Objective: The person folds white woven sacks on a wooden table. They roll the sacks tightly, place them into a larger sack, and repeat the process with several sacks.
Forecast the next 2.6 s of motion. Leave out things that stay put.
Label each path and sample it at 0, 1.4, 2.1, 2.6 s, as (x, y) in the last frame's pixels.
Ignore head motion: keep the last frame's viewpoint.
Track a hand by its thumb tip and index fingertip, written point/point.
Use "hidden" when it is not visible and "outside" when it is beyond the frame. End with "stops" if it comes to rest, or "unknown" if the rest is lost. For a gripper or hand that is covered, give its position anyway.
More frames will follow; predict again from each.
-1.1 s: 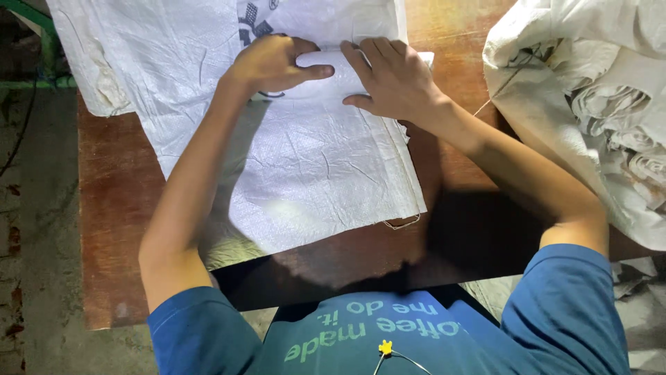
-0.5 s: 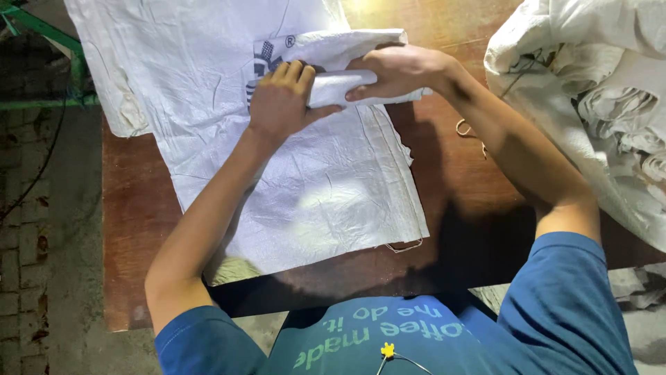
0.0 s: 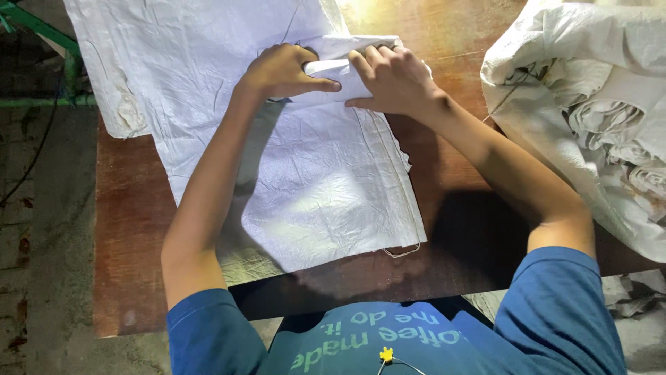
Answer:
rolled white woven sack: (338, 71) (343, 51) (446, 137) outside
left hand: (337, 91)/(311, 82) (337, 86)/(311, 37) (440, 135)/(443, 95) outside
right hand: (349, 107)/(357, 49) (356, 84)/(362, 22) (480, 197)/(504, 142) (664, 337)/outside

